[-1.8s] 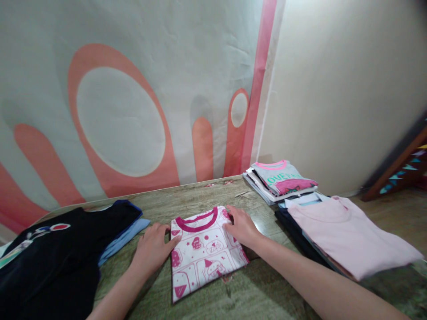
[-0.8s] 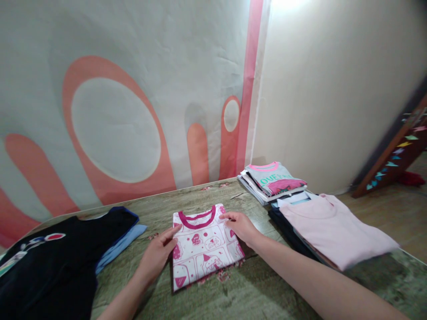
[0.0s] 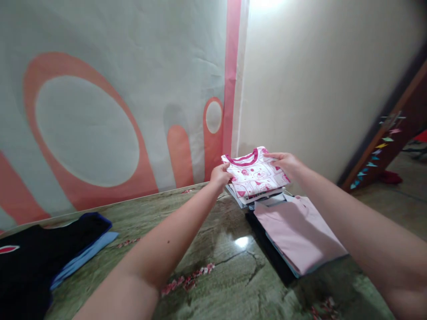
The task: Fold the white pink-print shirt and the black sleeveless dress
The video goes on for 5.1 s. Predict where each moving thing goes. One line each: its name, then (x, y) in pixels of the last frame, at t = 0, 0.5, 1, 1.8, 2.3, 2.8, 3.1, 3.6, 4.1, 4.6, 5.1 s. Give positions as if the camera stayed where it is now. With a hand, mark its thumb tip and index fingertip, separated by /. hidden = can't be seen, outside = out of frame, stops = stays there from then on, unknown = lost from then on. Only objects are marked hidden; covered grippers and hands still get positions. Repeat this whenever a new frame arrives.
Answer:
black elephant-print top: (23, 267) (23, 267) (23, 267) (23, 267) outside outside (102, 302) (112, 308) (187, 273) (187, 271) (184, 271)
right hand: (268, 165)/(264, 157) (268, 171)/(264, 167) (269, 174)/(264, 167) (190, 252)/(185, 242) (189, 249)/(184, 241) (188, 248)/(183, 240) (202, 227)/(195, 226) (185, 258)/(175, 263) (200, 234)/(195, 233) stops

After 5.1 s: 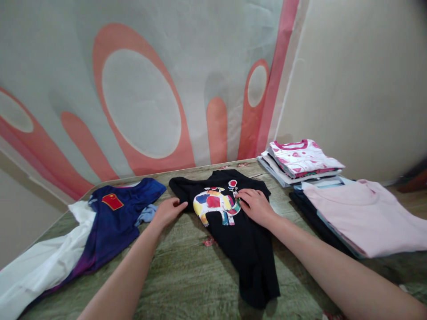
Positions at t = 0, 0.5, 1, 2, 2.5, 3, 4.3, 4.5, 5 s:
black elephant-print top: (234, 228) (219, 223) (219, 223) (216, 217) (218, 214) (211, 226) (211, 211) (209, 199) (214, 243)
left hand: (186, 202)/(178, 209) (153, 197)/(146, 196) (169, 195)/(170, 196) (165, 197)/(164, 192) (168, 194)/(170, 192) (164, 227)/(164, 208) (168, 220)/(167, 215) (142, 215)/(142, 207) unknown
right hand: (242, 202)/(236, 198) (245, 199)/(237, 195) (238, 205)/(233, 201) (243, 200)/(239, 194) (249, 195)/(244, 191) (259, 262)/(254, 248) (262, 208)/(259, 205) (282, 189)/(278, 185) (318, 251)/(314, 251)

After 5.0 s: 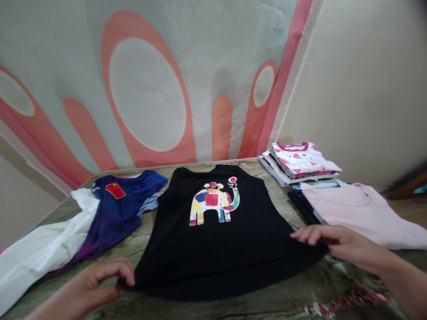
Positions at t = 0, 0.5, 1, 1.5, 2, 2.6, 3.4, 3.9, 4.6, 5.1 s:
black elephant-print top: (218, 233) (218, 247) (218, 247) (218, 247) (218, 247) (211, 235) (210, 235) (210, 238) (211, 238) (210, 231)
right hand: (315, 243)/(311, 244) (282, 210)/(277, 210) (278, 306)/(264, 293) (278, 275)/(266, 268) (247, 172)/(246, 173) (234, 169)/(235, 168) (248, 173)/(244, 169) (251, 181)/(244, 177) (257, 177)/(256, 176) (271, 151)/(273, 148)

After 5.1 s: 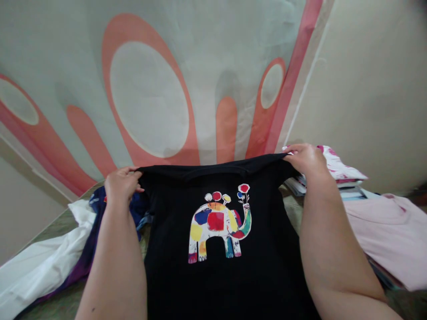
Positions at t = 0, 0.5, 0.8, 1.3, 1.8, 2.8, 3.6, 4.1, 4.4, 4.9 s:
black elephant-print top: (218, 256) (218, 259) (218, 256) (218, 256) (218, 256) (219, 256) (213, 250) (216, 254) (216, 249) (219, 272)
right hand: (284, 157)/(286, 154) (272, 169)/(271, 167) (236, 178)/(236, 176) unknown

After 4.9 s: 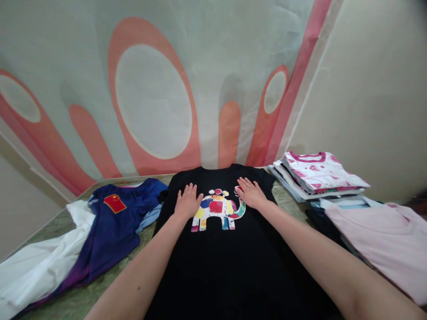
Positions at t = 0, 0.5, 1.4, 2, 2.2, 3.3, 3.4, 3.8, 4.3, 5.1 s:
left hand: (202, 195)/(196, 186) (202, 203)/(195, 193) (171, 308)/(188, 276) (201, 199)/(197, 189) (202, 199)/(197, 188) (204, 264)/(208, 236) (190, 284)/(196, 252) outside/(171, 280) (202, 210)/(201, 196) (203, 198)/(197, 188)
right hand: (237, 189)/(238, 182) (240, 195)/(241, 186) (284, 307)/(261, 268) (235, 193)/(236, 184) (236, 194)/(237, 184) (245, 267)/(236, 237) (261, 279)/(251, 246) (287, 296)/(275, 258) (236, 271)/(233, 237) (271, 301)/(265, 261)

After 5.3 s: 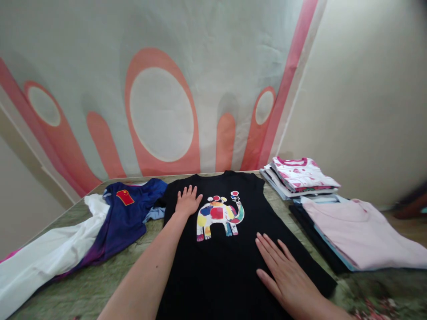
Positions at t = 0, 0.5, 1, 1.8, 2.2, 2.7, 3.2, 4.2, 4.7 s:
right hand: (261, 275)/(256, 243) (263, 284)/(256, 247) (274, 267)/(274, 238) (237, 195)/(242, 187) (242, 194)/(248, 186) (234, 199)/(232, 191) (240, 196)/(239, 189) (241, 195)/(235, 193) outside/(245, 319)

